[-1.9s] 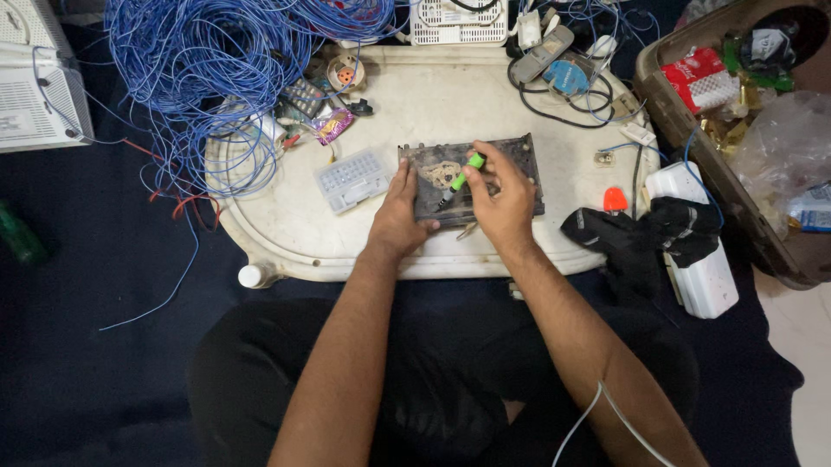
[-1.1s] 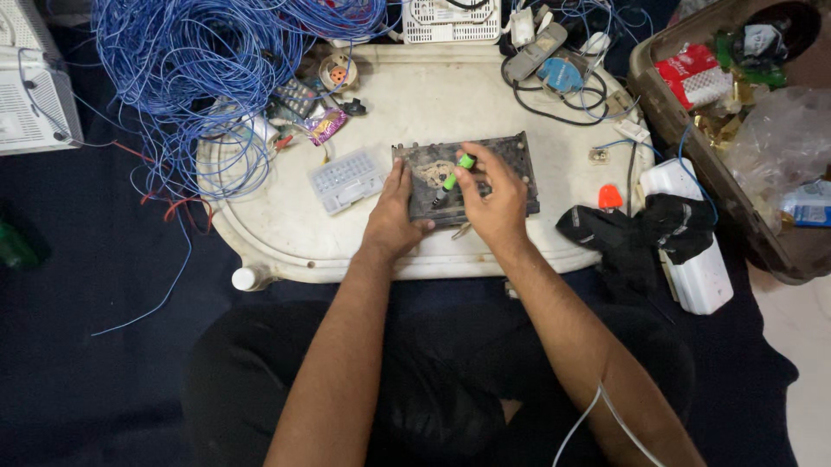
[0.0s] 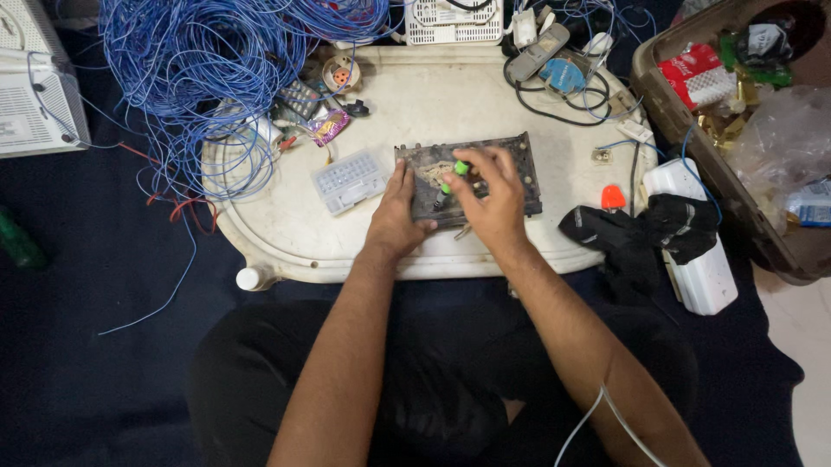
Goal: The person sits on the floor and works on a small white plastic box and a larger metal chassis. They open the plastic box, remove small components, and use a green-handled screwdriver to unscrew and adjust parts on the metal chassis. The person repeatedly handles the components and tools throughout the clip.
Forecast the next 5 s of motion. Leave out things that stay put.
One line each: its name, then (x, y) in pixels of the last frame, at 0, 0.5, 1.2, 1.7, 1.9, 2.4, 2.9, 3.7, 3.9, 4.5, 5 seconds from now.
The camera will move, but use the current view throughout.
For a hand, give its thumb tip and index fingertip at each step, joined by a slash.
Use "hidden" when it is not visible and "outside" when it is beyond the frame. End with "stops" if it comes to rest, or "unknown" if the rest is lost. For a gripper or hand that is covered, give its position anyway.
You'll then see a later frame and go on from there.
green-handled screwdriver: (451, 183) (449, 183) (457, 176) (451, 185) (446, 181) (463, 181) (475, 174) (450, 185) (430, 193) (408, 205) (434, 189)
small translucent white plastic box: (351, 182) (351, 182) (351, 182) (351, 182) (351, 182) (351, 182) (351, 182) (351, 182) (351, 182) (351, 182) (326, 172)
left hand: (435, 230)/(408, 168) (436, 229)/(408, 167) (434, 230)/(408, 166) (435, 228)/(408, 167) (435, 229)/(409, 168) (435, 229)/(424, 184) (440, 207)/(435, 188) (371, 208)/(379, 193) (364, 211)/(366, 208) (376, 224)/(373, 224) (359, 209)/(350, 195)
right hand: (450, 177)/(459, 152) (453, 179)/(452, 154) (450, 179)/(463, 141) (442, 193)/(450, 175) (435, 194)/(452, 185) (462, 187)/(459, 168) (478, 174)/(477, 159) (448, 190)/(448, 179) (428, 195)/(430, 185) (405, 213)/(408, 198) (430, 196)/(434, 182)

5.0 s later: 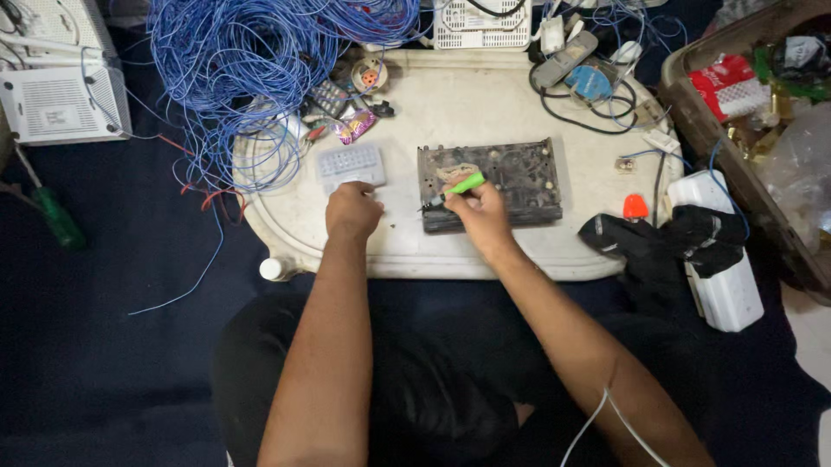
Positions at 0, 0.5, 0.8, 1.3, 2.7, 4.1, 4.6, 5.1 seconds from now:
dark metal chassis: (490, 184) (485, 183) (490, 181) (485, 184) (438, 180) stops
green-handled screwdriver: (453, 191) (499, 172) (498, 174) (554, 157) (511, 166) (499, 176) (501, 173) (505, 172)
left hand: (379, 207)/(371, 193) (435, 211)/(433, 182) (449, 218)/(418, 167) (449, 220)/(416, 170) (477, 221)/(466, 183) stops
right hand: (449, 197)/(453, 184) (496, 174)/(502, 163) (493, 175)/(501, 165) (552, 156)/(559, 150) (499, 172)/(509, 164) (488, 185)/(488, 177) (486, 180)/(507, 142) (503, 166)/(510, 143)

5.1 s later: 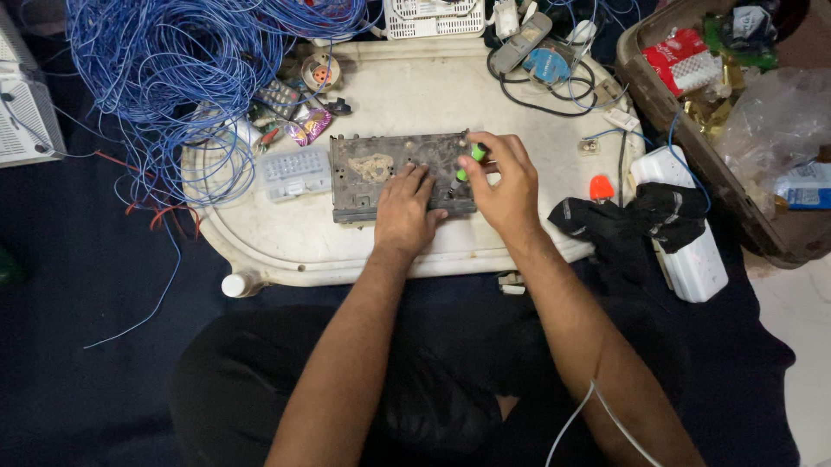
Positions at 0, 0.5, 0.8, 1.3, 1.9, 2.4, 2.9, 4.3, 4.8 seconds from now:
green-handled screwdriver: (469, 165) (466, 163) (465, 162) (466, 162) (468, 163) (470, 168) (467, 162) (453, 170) (430, 184)
left hand: (446, 215)/(431, 176) (445, 216)/(440, 183) (446, 216)/(444, 186) (445, 216)/(444, 188) (446, 217)/(445, 189) (445, 216)/(444, 189) (445, 215)/(445, 188) (348, 206)/(331, 201) (350, 217)/(338, 210)
right hand: (466, 159)/(471, 134) (470, 155)/(477, 124) (461, 158)/(468, 133) (463, 159)/(474, 124) (465, 166)/(475, 128) (478, 161)/(475, 129) (466, 158)/(470, 128) (463, 155)/(475, 128) (436, 173)/(442, 148)

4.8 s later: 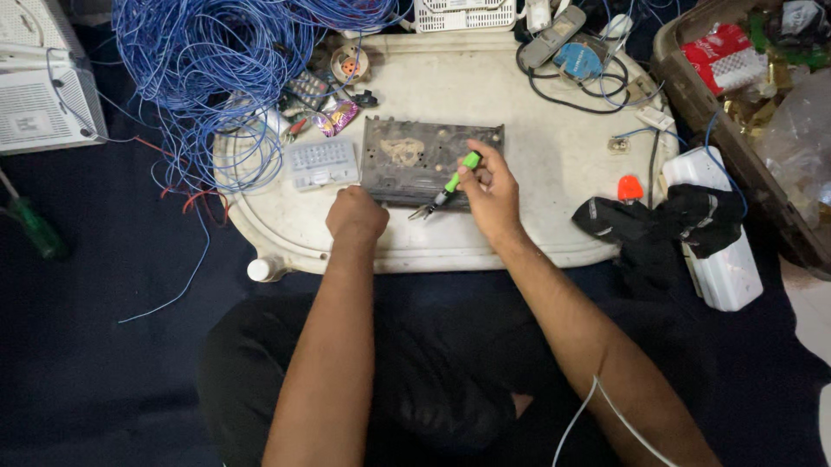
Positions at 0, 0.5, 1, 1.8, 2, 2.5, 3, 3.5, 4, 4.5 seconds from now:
dark metal chassis: (431, 163) (431, 166) (433, 165) (439, 167) (436, 152) (418, 105) (466, 123) (479, 134) (473, 140) (461, 147)
green-handled screwdriver: (454, 182) (466, 176) (518, 180) (514, 188) (508, 199) (508, 190) (517, 161) (522, 164) (521, 147) (540, 166)
left hand: (374, 212)/(363, 205) (388, 205)/(369, 199) (392, 180)/(358, 168) (396, 172)/(361, 179) (396, 148)/(360, 149) (408, 123)/(369, 107) (453, 148)/(431, 118) (462, 157)/(441, 122) (462, 169)/(455, 123) (468, 215)/(487, 184)
right hand: (460, 172)/(467, 147) (479, 160)/(488, 136) (515, 158)/(519, 138) (515, 166)/(514, 165) (509, 168)/(507, 165) (503, 156)/(508, 149) (562, 130)/(558, 114) (538, 121)/(533, 95) (510, 140)/(505, 111) (521, 163)/(542, 143)

